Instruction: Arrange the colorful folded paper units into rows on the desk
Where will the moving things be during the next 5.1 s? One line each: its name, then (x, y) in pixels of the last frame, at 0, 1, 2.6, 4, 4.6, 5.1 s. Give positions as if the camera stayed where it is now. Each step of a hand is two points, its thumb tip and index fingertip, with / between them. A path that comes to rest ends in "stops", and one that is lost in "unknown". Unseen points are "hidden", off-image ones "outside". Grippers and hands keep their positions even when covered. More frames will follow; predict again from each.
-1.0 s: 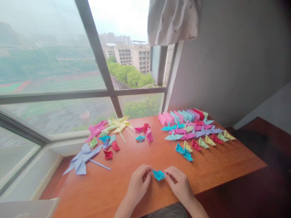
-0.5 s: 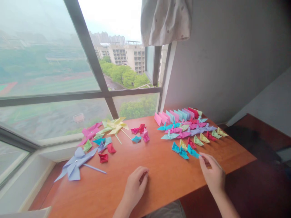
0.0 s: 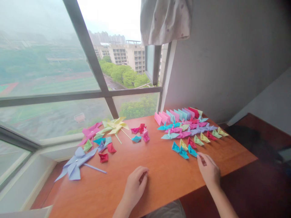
blue paper boat: (137, 139) (137, 139) (137, 139) (145, 151) (186, 146) (199, 149)
left hand: (146, 174)/(149, 175) (146, 174)/(150, 175) (168, 168)/(162, 161) (141, 157)/(145, 156) (139, 155)/(142, 154) (139, 155)/(143, 154)
right hand: (198, 157)/(198, 154) (196, 156)/(196, 154) (153, 154)/(153, 157) (152, 154)/(148, 154) (195, 154)/(194, 153) (205, 154)/(203, 152)

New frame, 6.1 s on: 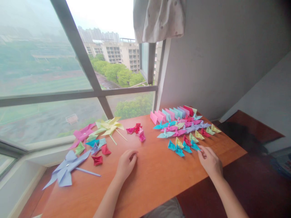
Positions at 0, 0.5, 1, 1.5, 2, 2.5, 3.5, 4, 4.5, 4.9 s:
dark red paper boat: (97, 160) (97, 160) (97, 160) (97, 160) (97, 160) (97, 160) (99, 166) (128, 170) (143, 168) (143, 168)
left hand: (135, 155)/(139, 154) (135, 156)/(138, 155) (135, 155)/(138, 155) (135, 155)/(138, 155) (135, 156)/(139, 154) (102, 157)/(103, 153) (101, 171)/(101, 170) (120, 175)/(124, 170) (134, 172)/(140, 169) (136, 171)/(141, 169)
right hand: (200, 151)/(198, 147) (188, 149)/(187, 146) (196, 156)/(194, 153) (197, 154)/(196, 152) (177, 153)/(174, 151) (156, 161)/(152, 161) (156, 160)/(152, 160) (156, 161)/(152, 160) (153, 165)/(151, 164) (152, 167)/(150, 164)

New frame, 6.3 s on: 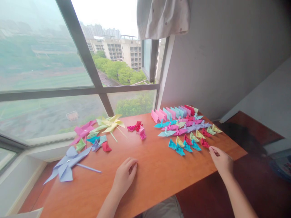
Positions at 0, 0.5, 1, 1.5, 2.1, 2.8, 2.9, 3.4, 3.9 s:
red paper boat: (106, 147) (106, 147) (106, 147) (106, 147) (107, 149) (113, 152) (118, 155) (151, 166) (152, 165)
left hand: (136, 164)/(139, 165) (136, 164)/(139, 165) (136, 164)/(139, 166) (136, 165)/(139, 166) (110, 151)/(109, 145) (113, 155)/(114, 152) (117, 156)/(119, 154) (147, 168)/(152, 167) (150, 168)/(152, 164)
right hand: (210, 149)/(210, 149) (208, 148)/(207, 148) (207, 149)/(207, 147) (188, 147)/(186, 145) (159, 161)/(155, 162) (159, 162)/(156, 162) (159, 162)/(156, 162) (157, 168)/(152, 162) (157, 165)/(155, 166)

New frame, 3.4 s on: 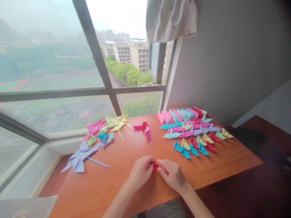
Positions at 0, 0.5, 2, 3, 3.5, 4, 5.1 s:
red paper boat: (156, 165) (156, 164) (223, 144) (217, 144) stops
magenta paper boat: (148, 135) (148, 135) (148, 135) (148, 135) (148, 135) (148, 136) (156, 156)
left hand: (151, 167)/(156, 166) (154, 167)/(156, 163) (149, 163)/(150, 163) (148, 163)/(150, 163) (146, 156)/(148, 156) (146, 143)/(148, 138) (149, 158)/(153, 158)
right hand: (161, 168)/(157, 161) (161, 165)/(159, 166) (230, 150)/(230, 151) (222, 148)/(223, 148) (200, 146)/(199, 145) (164, 159)/(161, 160) (164, 158)/(161, 156)

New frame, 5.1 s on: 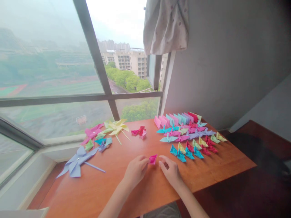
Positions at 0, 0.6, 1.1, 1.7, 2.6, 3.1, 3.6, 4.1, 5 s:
magenta paper boat: (153, 159) (153, 162) (174, 150) (221, 148) (218, 146) stops
pink paper boat: (144, 135) (144, 135) (144, 135) (144, 135) (144, 135) (144, 135) (144, 135) (144, 136) (147, 162)
left hand: (145, 162)/(150, 162) (146, 166)/(152, 165) (142, 164)/(146, 162) (143, 163)/(146, 162) (143, 163)/(145, 163) (138, 159)/(140, 156) (142, 142)/(143, 138) (144, 140)/(146, 140) (143, 165)/(147, 162)
right hand: (161, 162)/(158, 160) (160, 163)/(157, 163) (182, 155)/(181, 154) (226, 151)/(227, 151) (224, 149)/(225, 149) (158, 160)/(156, 162) (156, 163)/(153, 166) (156, 162)/(153, 165) (154, 164)/(150, 164)

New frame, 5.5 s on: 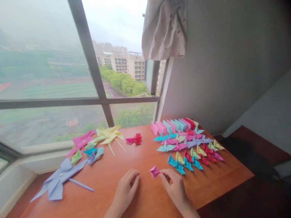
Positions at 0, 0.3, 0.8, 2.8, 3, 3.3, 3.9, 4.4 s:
pink paper boat: (155, 171) (211, 153) (224, 153) stops
left hand: (139, 176)/(141, 177) (140, 176)/(142, 177) (139, 176)/(141, 176) (139, 177)/(141, 178) (139, 176)/(142, 178) (139, 177)/(142, 178) (139, 175)/(141, 176) (127, 164)/(129, 160)
right hand: (162, 174)/(159, 175) (216, 160)/(215, 158) (229, 157)/(228, 157) unknown

